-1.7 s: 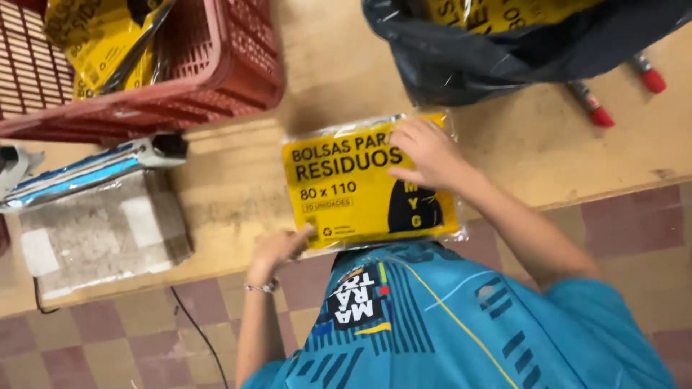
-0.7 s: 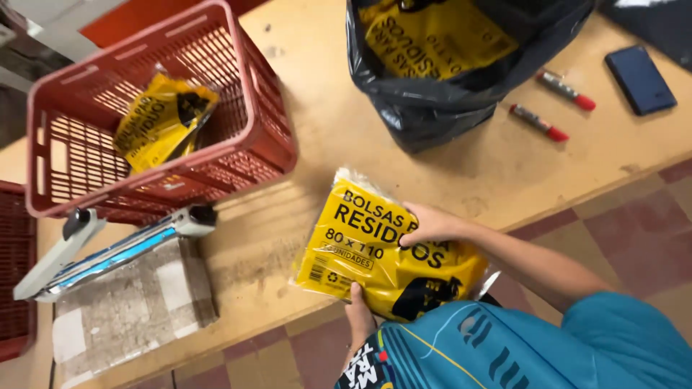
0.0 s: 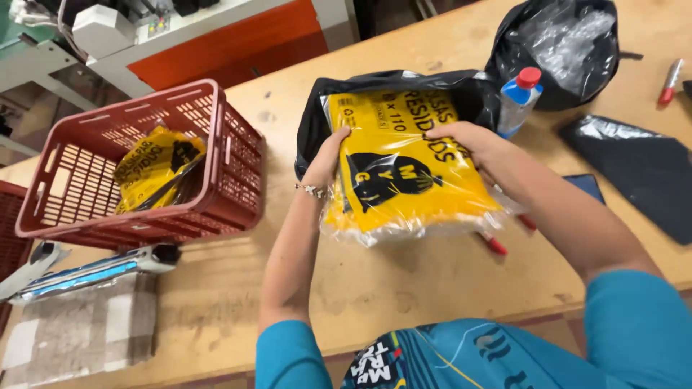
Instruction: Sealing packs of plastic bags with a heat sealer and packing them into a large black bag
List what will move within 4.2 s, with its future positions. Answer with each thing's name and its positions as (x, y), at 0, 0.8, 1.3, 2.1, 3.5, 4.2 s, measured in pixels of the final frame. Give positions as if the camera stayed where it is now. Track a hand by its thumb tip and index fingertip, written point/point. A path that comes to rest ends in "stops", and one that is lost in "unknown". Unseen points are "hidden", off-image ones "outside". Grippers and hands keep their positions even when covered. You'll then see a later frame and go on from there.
stack of yellow packs of trash bags: (407, 164) (390, 144) (383, 141) (373, 133) (363, 238) (388, 227)
large black plastic bag: (400, 97) (388, 148) (388, 153) (384, 162) (379, 227) (397, 211)
left hand: (356, 123)/(356, 133) (391, 241)/(388, 240) (439, 220)/(442, 217) (324, 167)/(316, 183) (254, 277)/(269, 271) (278, 207)/(294, 204)
right hand: (422, 137)/(424, 142) (408, 115)/(422, 111) (401, 128)/(413, 117) (447, 109)/(443, 98) (597, 137)/(579, 107) (419, 145)/(417, 135)

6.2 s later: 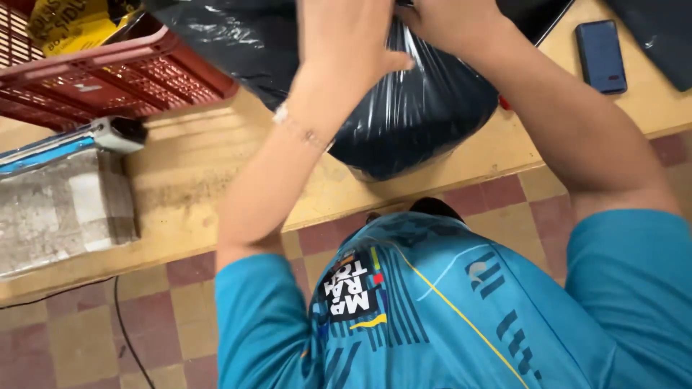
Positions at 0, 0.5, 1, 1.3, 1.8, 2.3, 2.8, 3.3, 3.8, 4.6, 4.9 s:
large black plastic bag: hidden (396, 84) (395, 74) (388, 74) (395, 78) (388, 79) (396, 75) (396, 74) (391, 76) (391, 69) (398, 60)

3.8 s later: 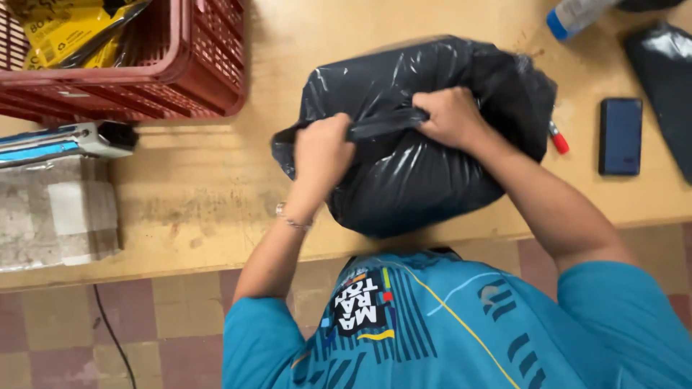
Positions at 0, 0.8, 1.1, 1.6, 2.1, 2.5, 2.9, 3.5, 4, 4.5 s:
large black plastic bag: (409, 135) (411, 135) (420, 129) (414, 136) (438, 144) (434, 149) (418, 149) (413, 139) (409, 139) (410, 128)
thin metal Allen key: hidden hidden hidden hidden (471, 20) (425, 92) (416, 75) (431, 204) (665, 73) hidden
left hand: (350, 142)/(351, 131) (387, 142)/(394, 124) (388, 146)/(400, 122) (397, 143)/(410, 124) (410, 137)/(425, 121) (409, 143)/(427, 118) (399, 138)/(414, 111) (399, 131)/(416, 107) (381, 129)/(398, 108) (373, 127)/(394, 104)
right hand: (410, 120)/(423, 115) (618, 44)/(635, 35) (545, 89)/(546, 88) (574, 51)/(574, 46) (488, 7)/(474, 18) (431, 65)/(424, 79) (435, 64)/(426, 67) (431, 221)/(433, 218) (654, 103)/(655, 102) (554, 75)/(558, 71)

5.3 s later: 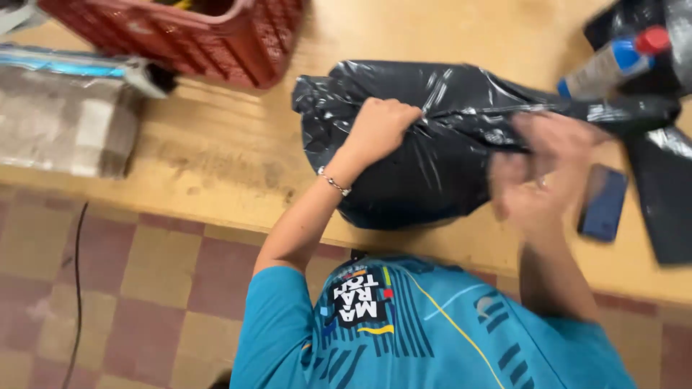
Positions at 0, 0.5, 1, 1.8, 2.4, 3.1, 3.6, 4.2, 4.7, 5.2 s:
left hand: (405, 122)/(414, 121) (395, 129)/(400, 123) (389, 125)/(399, 125) (401, 142)/(402, 121) (410, 136)/(404, 129) (385, 137)/(361, 139) (345, 128)/(327, 124) (388, 131)/(375, 141) (378, 145)/(358, 140) (376, 139)/(313, 105)
right hand: (540, 134)/(537, 139) (436, 131)/(434, 116) (419, 151)/(437, 142) (424, 124)/(444, 138) (438, 127)/(448, 135) (435, 122)/(450, 139) (440, 123)/(460, 139) (459, 138)/(476, 146) (458, 146)/(471, 151) (452, 140)/(503, 110)

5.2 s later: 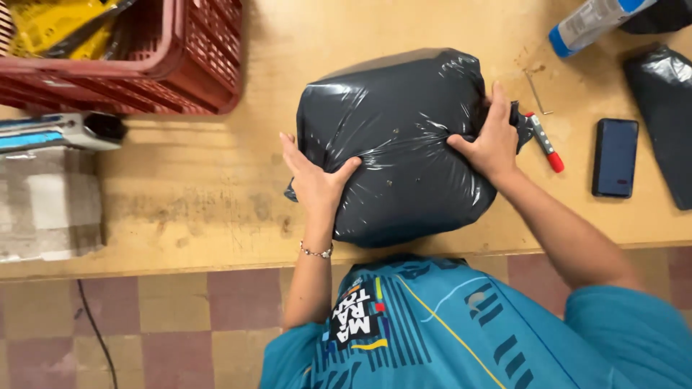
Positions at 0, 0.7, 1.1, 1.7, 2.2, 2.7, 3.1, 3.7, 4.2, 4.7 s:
large black plastic bag: (395, 146) (398, 149) (397, 155) (377, 160) (378, 179) (372, 184) (367, 189) (370, 173) (362, 171) (364, 179)
left hand: (360, 157)/(281, 132) (356, 154)/(314, 163) (356, 177)/(322, 192) (445, 185)/(439, 187) (446, 163)/(434, 176) (378, 206)/(378, 200) (365, 204)/(353, 200) (382, 187)/(386, 169) (381, 164)/(380, 157) (397, 179)/(374, 159)
right hand: (442, 135)/(490, 87) (449, 126)/(475, 179) (452, 114)/(458, 125) (323, 141)/(342, 153) (323, 182)/(342, 194) (345, 176)/(358, 185) (376, 198)/(384, 193) (386, 178)/(383, 176) (389, 155)/(398, 169) (373, 172)/(380, 170)

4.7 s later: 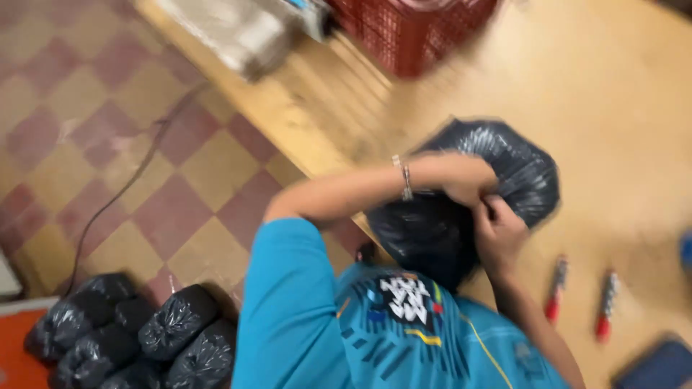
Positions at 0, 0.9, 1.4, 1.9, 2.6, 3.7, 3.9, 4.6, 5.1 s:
large black plastic bag: (465, 200) (477, 201) (483, 202) (485, 196) (489, 202) (479, 209) (479, 205) (478, 200) (475, 207)
left hand: (489, 221)/(483, 196) (466, 191)/(459, 186) (479, 206)/(454, 211) (470, 231)/(446, 222) (447, 223)/(428, 217) (480, 222)/(501, 225) (486, 219)/(493, 223) (489, 204)/(492, 208) (501, 176)/(486, 179)
right hand: (477, 200)/(483, 205) (474, 211)/(473, 215) (483, 216)/(489, 222) (484, 232)/(500, 246) (500, 236)/(514, 254) (477, 229)/(474, 233) (476, 229)/(478, 230) (483, 223)/(478, 236) (469, 255)/(465, 278)

